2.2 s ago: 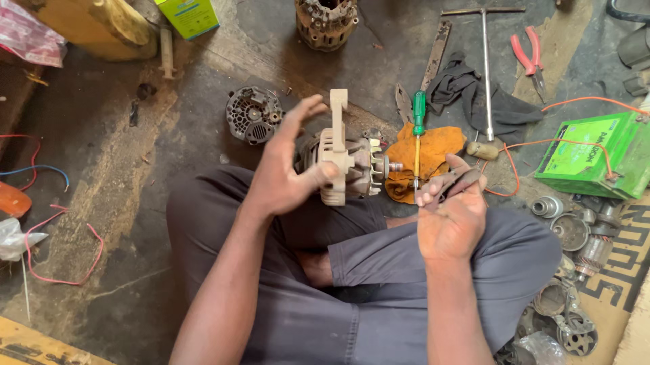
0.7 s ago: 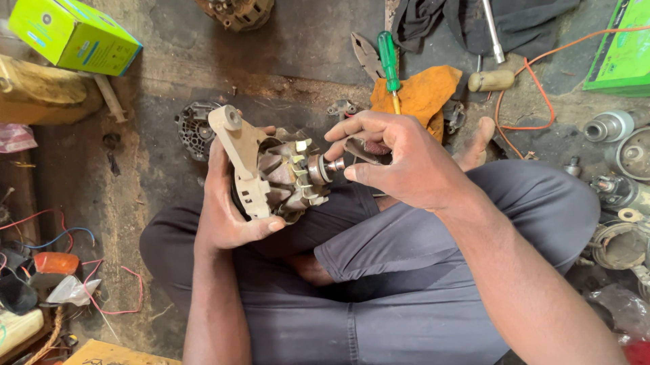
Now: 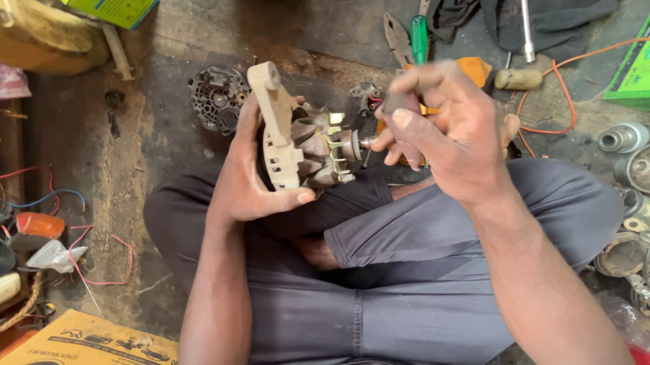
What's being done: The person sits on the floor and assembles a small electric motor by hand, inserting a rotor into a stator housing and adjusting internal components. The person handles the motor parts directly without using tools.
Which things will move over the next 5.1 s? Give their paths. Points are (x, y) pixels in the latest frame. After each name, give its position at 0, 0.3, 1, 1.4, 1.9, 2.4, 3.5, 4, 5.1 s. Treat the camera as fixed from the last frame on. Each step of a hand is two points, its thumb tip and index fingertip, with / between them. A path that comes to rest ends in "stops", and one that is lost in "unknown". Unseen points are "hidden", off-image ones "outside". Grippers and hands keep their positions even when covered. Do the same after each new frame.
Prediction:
alternator rotor with beige end housing: (303, 148) (308, 148) (307, 150) (304, 150) (299, 153) (299, 152) (285, 153) stops
piece of reddish-brown sandpaper: (403, 120) (384, 156) (408, 122) (392, 128) (386, 136) (414, 138) (379, 124) (376, 136) (376, 136)
left hand: (310, 197)/(266, 87) (314, 197)/(270, 81) (316, 194)/(264, 81) (313, 195)/(259, 81) (320, 210)/(250, 79) (319, 206)/(252, 79) (345, 186)/(302, 149) (329, 167)/(321, 134) (327, 150)/(311, 135)
right hand: (397, 111)/(396, 81) (388, 132)/(376, 101) (420, 104)/(441, 51) (384, 135)/(396, 93) (397, 126)/(392, 109) (427, 133)/(404, 133) (353, 135)/(355, 121) (360, 152)/(349, 134) (349, 133)/(353, 126)

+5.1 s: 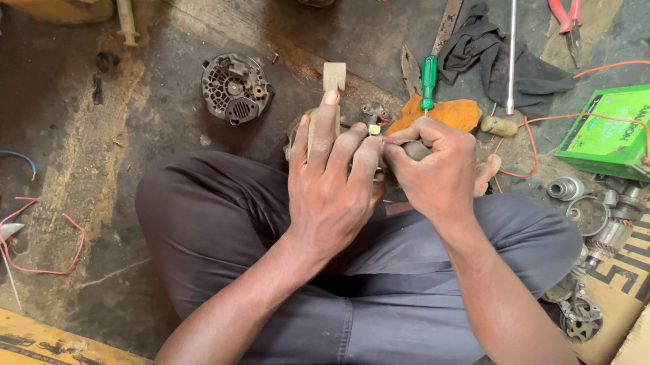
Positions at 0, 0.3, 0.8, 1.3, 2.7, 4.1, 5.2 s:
alternator rotor with beige end housing: (340, 142) (338, 139) (340, 134) (343, 141) (355, 143) (358, 138) (355, 138)
piece of reddish-brown sandpaper: (413, 150) (414, 156) (416, 151) (427, 136) (414, 161) (430, 170) (422, 170)
left hand: (376, 151)/(374, 134) (373, 149)/(370, 137) (375, 142)/(370, 132) (371, 154)/(369, 137) (387, 183)/(392, 109) (378, 176)/(390, 135) (373, 177)/(389, 134)
right hand: (389, 141)/(393, 136) (393, 144)/(397, 143) (393, 143)/(395, 140) (404, 126)/(410, 125) (421, 150)/(419, 152) (445, 152)/(434, 157) (436, 153)/(424, 157)

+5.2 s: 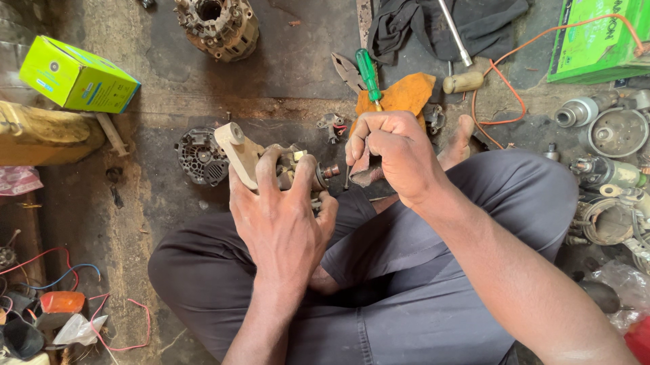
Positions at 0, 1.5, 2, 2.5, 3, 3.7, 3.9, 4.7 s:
alternator rotor with beige end housing: (282, 174) (287, 186) stops
piece of reddish-brown sandpaper: (365, 168) (359, 177) (359, 178) (359, 180) (361, 180) (360, 184) (361, 188) (367, 210)
left hand: (322, 197)/(308, 157) (330, 219)/(243, 145) (330, 220)/(243, 146) (330, 221)/(246, 146) (330, 221)/(245, 147) (332, 219)/(248, 144) (331, 219)/(246, 143) (318, 218)/(288, 161)
right hand: (370, 146)/(360, 156) (333, 196)/(329, 167) (333, 195)/(327, 168) (338, 199)/(326, 158) (337, 198)/(324, 171) (338, 194)/(335, 132) (336, 198)/(332, 143) (340, 194)/(334, 130)

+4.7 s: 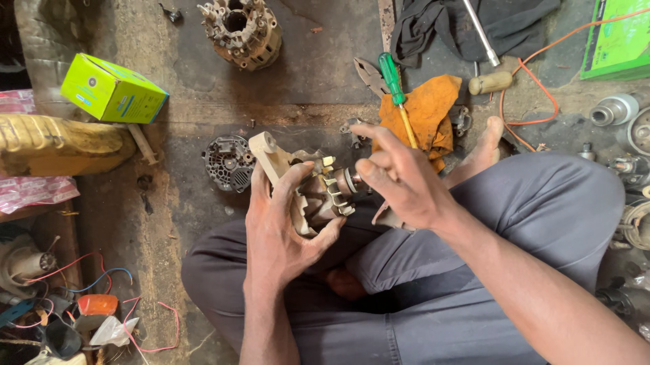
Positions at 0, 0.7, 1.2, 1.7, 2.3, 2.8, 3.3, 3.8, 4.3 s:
piece of reddish-brown sandpaper: (387, 211) (386, 210) (379, 207) (379, 206) (379, 203) (425, 183) (405, 133) (372, 164) (370, 164)
left hand: (338, 220)/(308, 163) (341, 217)/(310, 161) (343, 217)/(308, 162) (342, 217)/(311, 163) (340, 218)/(309, 162) (342, 219)/(307, 161) (343, 217)/(303, 163) (338, 216)/(307, 158) (334, 217)/(292, 162)
right hand: (360, 195)/(353, 131) (366, 203)/(348, 159) (356, 198)/(346, 161) (354, 199)/(343, 162) (355, 196)/(343, 163) (400, 134)/(388, 118) (407, 136)/(393, 108) (377, 158)/(370, 139) (362, 180)/(350, 150)

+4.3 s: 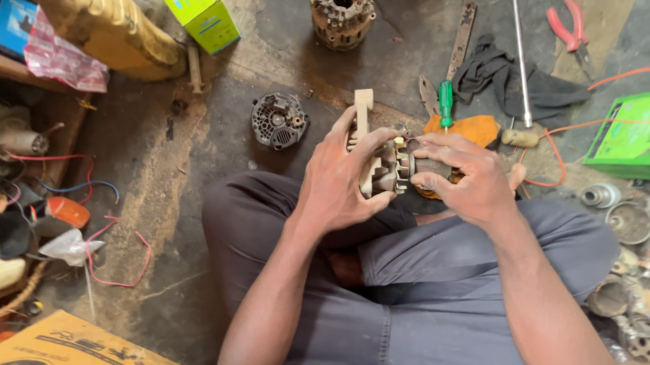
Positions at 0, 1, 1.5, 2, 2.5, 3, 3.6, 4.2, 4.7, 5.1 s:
left hand: (387, 197)/(394, 131) (378, 191)/(378, 133) stops
right hand: (416, 178)/(418, 150) (431, 149)/(426, 150) (435, 149)/(416, 158) (426, 170)/(423, 157) (433, 156)/(430, 145) (459, 128)/(422, 151) (449, 136)/(425, 155) (420, 167)/(415, 156) (423, 170)/(419, 154) (424, 157)/(417, 159)

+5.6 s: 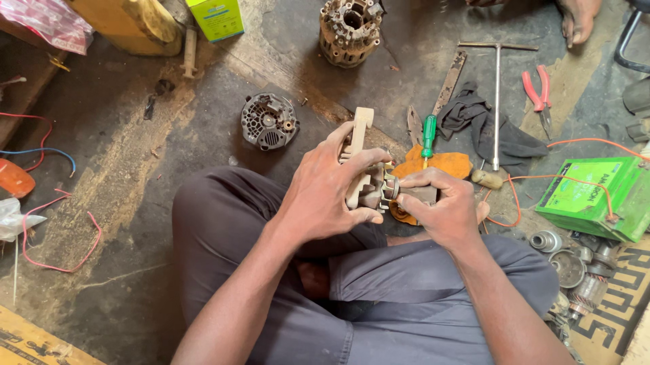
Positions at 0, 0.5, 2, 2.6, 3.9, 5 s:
piece of reddish-brown sandpaper: (418, 195) (418, 191) (417, 187) (411, 195) (416, 187) (407, 188)
right hand: (403, 198)/(404, 185) (403, 194)/(401, 185) (406, 182)/(403, 186) (417, 177)/(404, 183) (402, 191)/(396, 184) (405, 175)/(395, 189)

